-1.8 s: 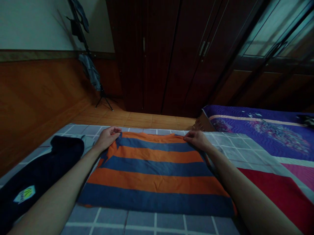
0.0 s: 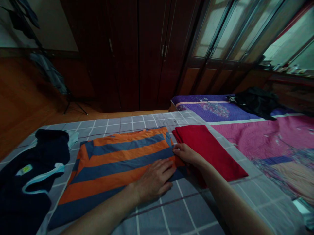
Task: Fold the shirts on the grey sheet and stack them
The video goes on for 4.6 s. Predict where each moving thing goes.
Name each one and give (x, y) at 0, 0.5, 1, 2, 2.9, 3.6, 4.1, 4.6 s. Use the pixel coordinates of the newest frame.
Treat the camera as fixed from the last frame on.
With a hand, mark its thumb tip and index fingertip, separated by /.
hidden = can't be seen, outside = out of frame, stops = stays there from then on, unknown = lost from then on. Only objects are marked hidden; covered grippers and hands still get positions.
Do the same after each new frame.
left hand: (172, 186)/(176, 172) (173, 189)/(177, 175) (173, 189)/(177, 175) (173, 190)/(176, 175) (172, 188)/(175, 175) (172, 189)/(175, 175) (172, 187)/(173, 174) (132, 144)/(138, 145)
right hand: (173, 151)/(172, 152) (173, 151)/(173, 151) (172, 153)/(172, 154) (176, 148)/(176, 145) (169, 143)/(170, 145) (167, 132)/(169, 132) (155, 146)/(159, 134) (127, 162)/(127, 148)

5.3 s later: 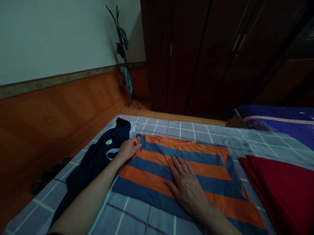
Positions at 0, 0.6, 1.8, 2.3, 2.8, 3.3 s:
left hand: (141, 144)/(137, 147) (141, 144)/(140, 139) (138, 151)/(145, 136) (143, 140)/(143, 138) (141, 139)/(142, 131) (164, 159)/(167, 146)

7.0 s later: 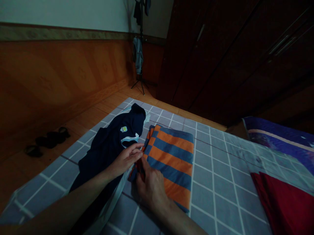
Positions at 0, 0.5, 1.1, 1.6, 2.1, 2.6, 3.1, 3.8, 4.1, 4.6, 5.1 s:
left hand: (144, 153)/(145, 147) (164, 141)/(161, 131) (158, 137)/(160, 125) (157, 136)/(157, 125) (153, 135)/(157, 124) (162, 148)/(162, 134) (170, 170)/(176, 154) (183, 220)/(196, 200) (183, 221)/(195, 197) (183, 220)/(195, 196) (182, 217)/(196, 197)
right hand: (142, 175)/(138, 157) (139, 185)/(132, 171) (135, 183)/(129, 173) (131, 183)/(127, 180) (127, 186)/(127, 185) (128, 190)/(128, 189) (162, 205)/(163, 182) (184, 180)/(182, 160) (176, 157)/(178, 143) (162, 147)/(166, 133) (141, 149)/(144, 136)

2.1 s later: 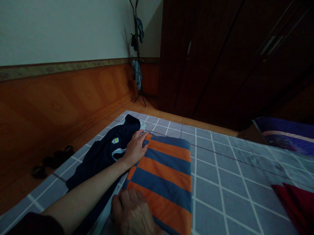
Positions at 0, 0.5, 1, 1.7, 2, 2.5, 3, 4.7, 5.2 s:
orange and blue striped shirt: (161, 176) (162, 177) (159, 175) (159, 175) (159, 175) (159, 175) (159, 175) (161, 179) (238, 221)
left hand: (146, 145)/(151, 133) (157, 158)/(158, 143) (166, 185)/(173, 165) outside/(198, 226) outside/(197, 221) outside/(196, 219) outside/(197, 220) (156, 144)/(152, 143) (198, 142)/(195, 136)
right hand: (115, 207)/(115, 205) (115, 212)/(116, 210) (153, 233)/(155, 200) (179, 196)/(176, 170) (173, 168)/(175, 151) (156, 157)/(161, 141) (133, 161)/(137, 146) (186, 231)/(187, 224) unknown

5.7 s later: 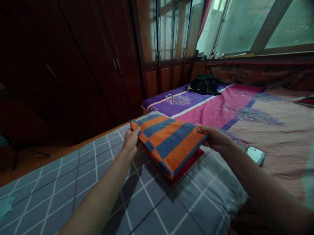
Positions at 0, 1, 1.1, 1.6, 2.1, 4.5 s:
orange and blue striped shirt: (169, 140) (169, 146) (169, 145) (167, 147) stops
left hand: (144, 128)/(142, 127) (149, 135)/(147, 135) (149, 138)/(147, 138) (167, 143)/(164, 135) (167, 150)/(153, 136) outside
right hand: (197, 131)/(196, 134) (195, 144)/(193, 146) (194, 145)/(192, 145) (168, 131)/(169, 125) (158, 132)/(162, 124) unknown

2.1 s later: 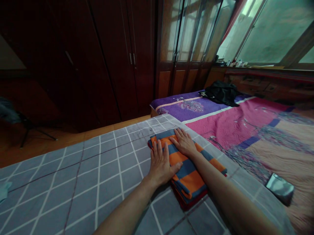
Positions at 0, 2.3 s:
left hand: (182, 164)/(167, 144) outside

